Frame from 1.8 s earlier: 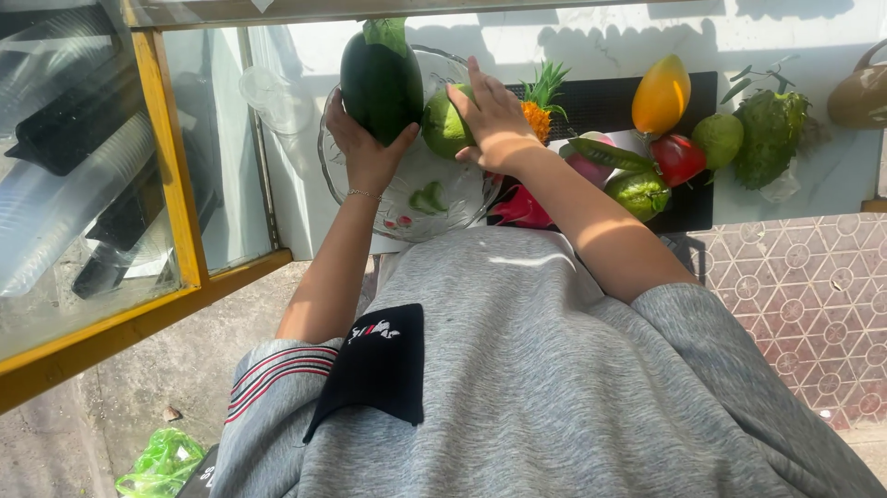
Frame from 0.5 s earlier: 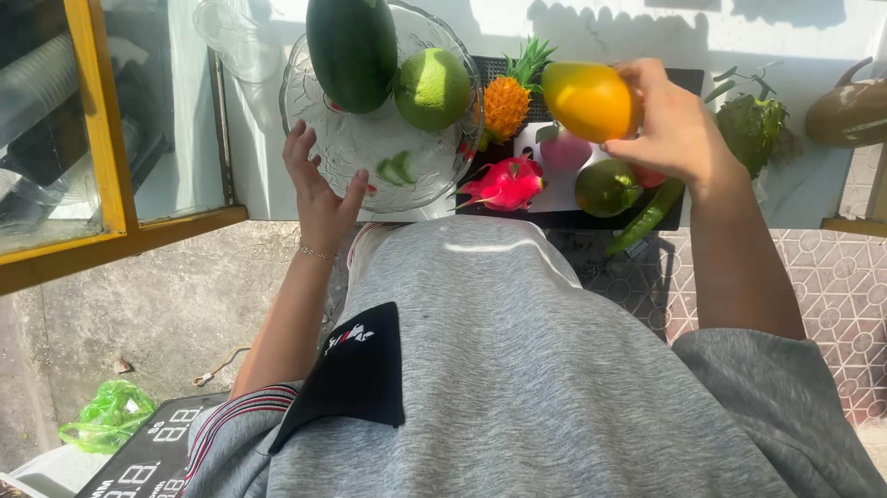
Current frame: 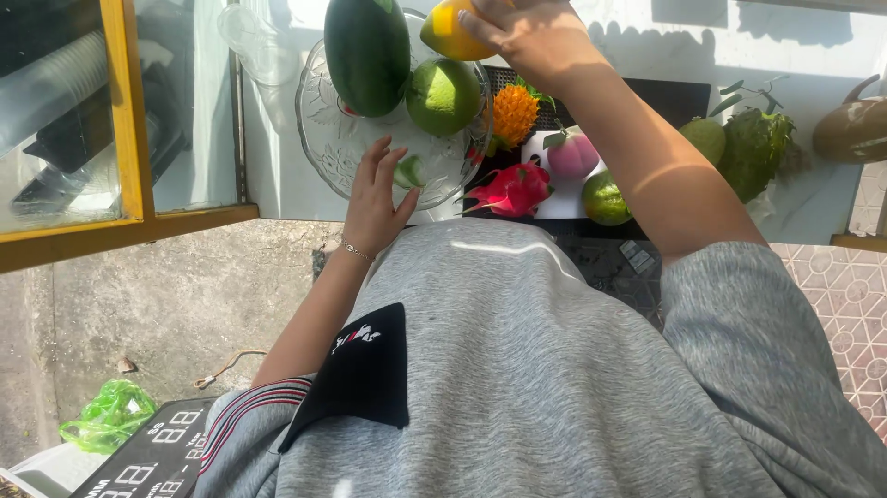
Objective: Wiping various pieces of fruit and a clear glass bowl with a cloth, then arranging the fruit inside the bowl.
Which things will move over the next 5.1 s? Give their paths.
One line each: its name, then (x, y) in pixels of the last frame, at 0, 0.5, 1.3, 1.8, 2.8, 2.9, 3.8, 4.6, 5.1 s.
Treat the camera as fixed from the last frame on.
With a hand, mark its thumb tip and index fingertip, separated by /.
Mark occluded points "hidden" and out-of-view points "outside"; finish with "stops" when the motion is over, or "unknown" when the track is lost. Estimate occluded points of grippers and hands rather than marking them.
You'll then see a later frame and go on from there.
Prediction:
yellow mango with leaf: (457, 29) (425, 37) (420, 16) (438, 15) stops
small orange pineapple: (514, 112) (514, 112) (514, 112) (514, 112) (544, 100) (566, 93) (463, 152) (466, 148) (472, 147)
pink-red dragon fruit: (514, 190) (514, 190) (514, 190) (514, 190) (514, 190) (514, 190) (527, 182) (597, 153) (389, 144)
left hand: (415, 191)/(402, 149) (374, 203)/(361, 170) (405, 167)/(405, 122) (425, 163)/(418, 113) (399, 170)/(380, 124) (396, 172)/(377, 127) (453, 181)/(425, 143) (444, 188)/(438, 133) (410, 191)/(360, 124)
right hand: (506, 36)/(466, 13) (436, 16)/(411, 3) (434, 41)/(396, 20) (478, 54)/(458, 39) (574, 114)/(550, 72) (593, 116)/(580, 63) (563, 154)/(559, 136) (589, 203)/(633, 104) (412, 179)/(401, 101)

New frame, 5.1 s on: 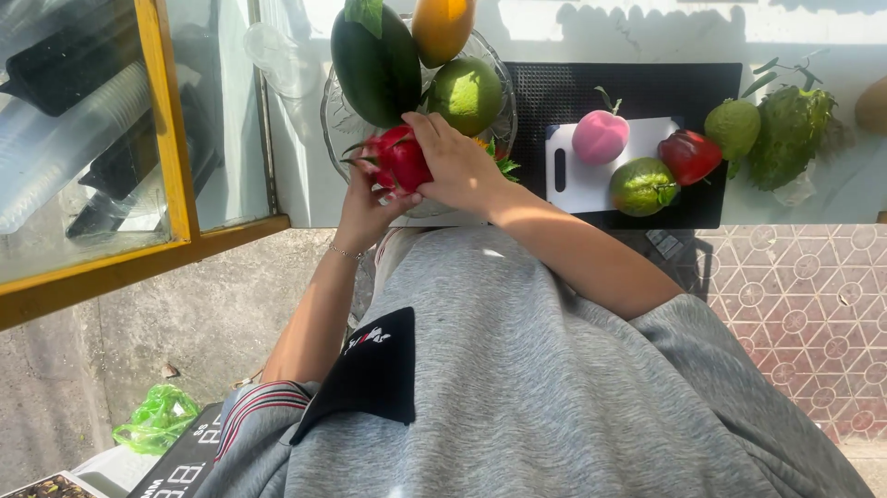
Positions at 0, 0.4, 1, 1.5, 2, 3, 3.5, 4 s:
pink-red dragon fruit: (399, 158) (412, 142) (418, 142) (420, 145) (413, 139) (434, 124) stops
bumpy green soursop with leaves: (789, 134) (789, 134) (785, 125) (820, 115) (453, 220) (457, 186) stops
light green guava: (732, 127) (732, 127) (732, 127) (732, 127) (732, 127) (732, 127) (827, 116) (850, 123)
left hand: (421, 205)/(370, 142) (434, 173)/(388, 126) (436, 169)/(380, 125) (430, 176)/(387, 134) (424, 175)/(382, 127) (406, 161)/(374, 127) (413, 160)/(370, 128) (399, 177)/(353, 159)
right hand: (422, 193)/(407, 118) (575, 149)/(589, 110) (752, 141)/(834, 113) (783, 135)/(866, 114) (468, 265)/(491, 208) (487, 245)/(538, 184) (783, 131)/(867, 113) (819, 135)/(885, 120)

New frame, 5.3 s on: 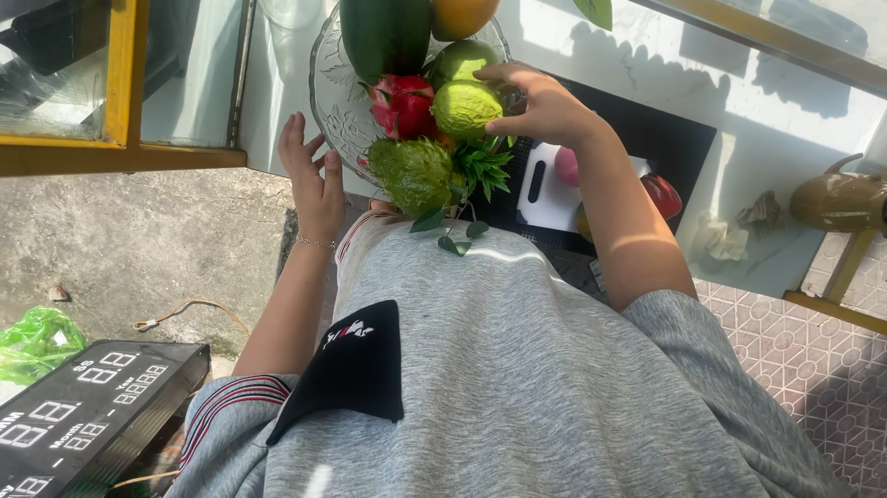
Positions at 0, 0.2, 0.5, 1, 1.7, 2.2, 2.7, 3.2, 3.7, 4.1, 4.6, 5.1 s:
pink peach: (568, 166) (568, 166) (568, 166) (573, 160) (394, 140) (343, 100) (336, 82) (357, 102) (335, 76) (356, 83) (348, 85) (336, 87)
green orange with leaf: (585, 223) (585, 223) (585, 223) (585, 223) (585, 223) (585, 223) (628, 220) (653, 203) (365, 146) (395, 137) (375, 155) (375, 155)
left hand: (334, 151)/(301, 114) (332, 146)/(298, 110) (344, 139)/(314, 100) (363, 137)/(330, 89) (420, 188)/(380, 102) (363, 132)/(321, 71) (359, 108)/(308, 55) (375, 130)/(335, 73) (323, 84)/(315, 65) (356, 97)/(328, 56) (321, 90)/(317, 63) (265, 104)/(278, 67)
right hand: (489, 131)/(476, 78) (482, 133)/(479, 60) (491, 128)/(494, 68) (553, 183)/(598, 124) (434, 238)/(475, 171) (653, 203)/(722, 167) (611, 254)/(665, 198) (624, 230)/(680, 181) (379, 176)/(352, 135) (374, 175)/(355, 138) (409, 226)/(392, 200) (641, 222)/(704, 197)

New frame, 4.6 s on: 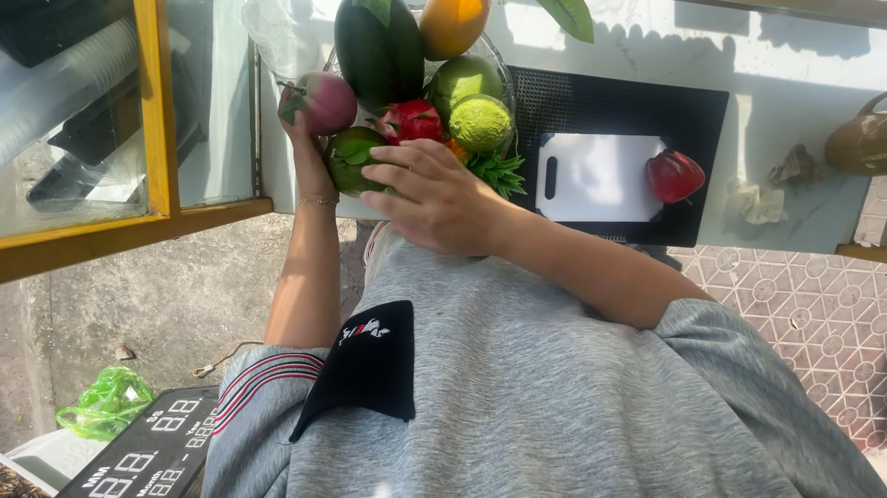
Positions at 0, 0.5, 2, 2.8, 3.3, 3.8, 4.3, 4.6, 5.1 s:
dark green watermelon: (378, 51) (378, 51) (381, 23) hidden hidden hidden hidden hidden hidden
large round green pomelo: (464, 83) (464, 83) (480, 60) hidden hidden hidden hidden hidden hidden
yellow mango with leaf: (453, 24) (453, 24) outside hidden hidden hidden hidden hidden hidden
small orange pineapple: (478, 165) (478, 165) (481, 141) (494, 13) hidden hidden hidden outside outside
pink-red dragon fruit: (412, 123) (412, 123) (413, 116) outside hidden hidden hidden hidden hidden
bumpy green soursop with leaves: (412, 183) (412, 183) (440, 174) (435, 34) (418, 12) (475, 36) stops
light green guava: (480, 125) (480, 125) (489, 106) outside hidden hidden hidden hidden hidden
green orange with leaf: (355, 160) (355, 160) (360, 146) (343, 18) hidden hidden hidden hidden hidden
red wax apple: (674, 177) (668, 167) (429, 65) hidden hidden hidden hidden hidden hidden
clear patterned glass bowl: (419, 116) (419, 116) (421, 94) outside outside outside stops
white cutting board: (600, 177) (600, 177) (600, 177) (600, 177) (600, 177) (600, 177) (664, 186) (632, 188) (793, 201)
left hand: (296, 112)/(291, 88) (248, 134)/(257, 99) (295, 163)/(348, 148) (321, 71)/(352, 68) (355, 97)/(387, 90) (434, 150)/(452, 150) (543, 193)/(531, 186) (538, 186)/(511, 168) (551, 176)/(550, 147)
right hand: (389, 222)/(366, 198) (642, 188)/(702, 149) (542, 121)/(503, 134) (545, 2)/(503, 9) outside (577, 148)/(568, 137) (684, 196)/(694, 189) (639, 198)/(648, 195) (775, 199)/(739, 205)

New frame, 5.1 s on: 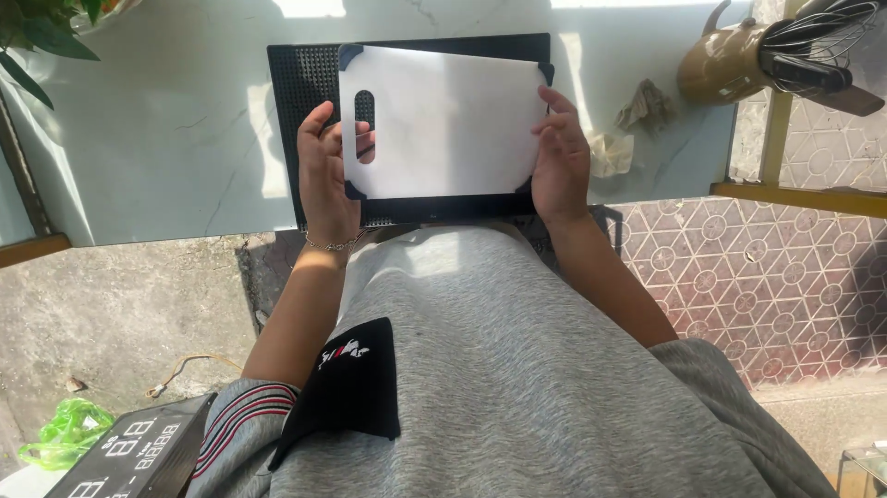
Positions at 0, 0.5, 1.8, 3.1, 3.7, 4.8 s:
white cutting board: (443, 123) (423, 147) (422, 163) stops
crumpled white wiping cloth: (610, 154) (610, 154) (399, 111) outside (627, 253) (457, 325)
small clear plastic cup: hidden hidden hidden outside (491, 205) (487, 222)
left hand: (329, 137)/(336, 105) (367, 158)/(340, 127) (364, 177)/(324, 132) (371, 168)/(331, 116) (455, 221)/(485, 171) (488, 266)/(474, 185)
right hand: (574, 124)/(550, 137) (498, 146)/(512, 102) (394, 172)/(399, 117) outside (677, 239)/(644, 171) (496, 258)/(470, 213)

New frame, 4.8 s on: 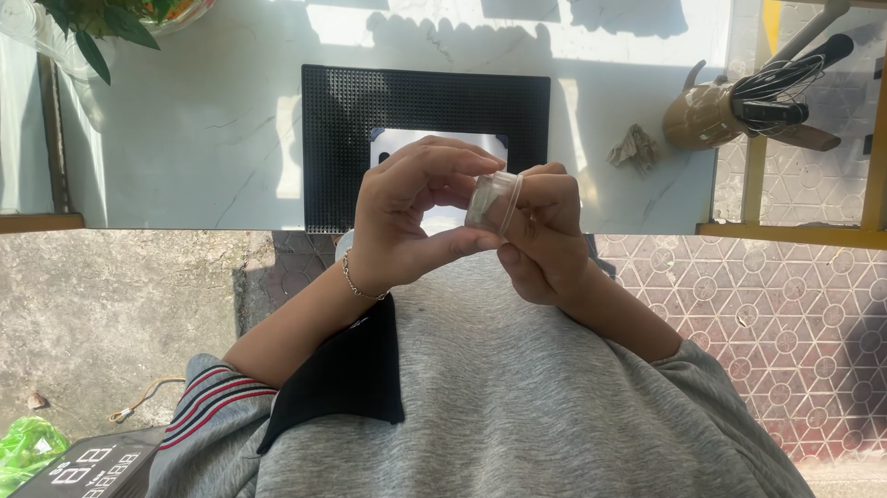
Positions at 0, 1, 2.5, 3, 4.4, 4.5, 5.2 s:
crumpled white wiping cloth: (488, 202) (483, 214) (504, 273) (538, 259) (550, 258) (551, 261) (530, 258)
small clear plastic cup: (495, 205) (488, 216) (504, 280) (543, 254) (554, 255) (556, 259) (530, 258)
left hand: (495, 242)/(487, 167) (465, 237)/(494, 179) (465, 240)/(495, 269) (529, 292)/(550, 233) (545, 328)/(559, 232) (547, 333)/(556, 230) (536, 354)/(520, 222)
right hand: (501, 241)/(479, 201) (464, 271)/(480, 233) (478, 317)/(501, 291) (524, 310)/(537, 266) (551, 297)/(537, 255) (559, 318)/(546, 276) (537, 323)/(526, 295)

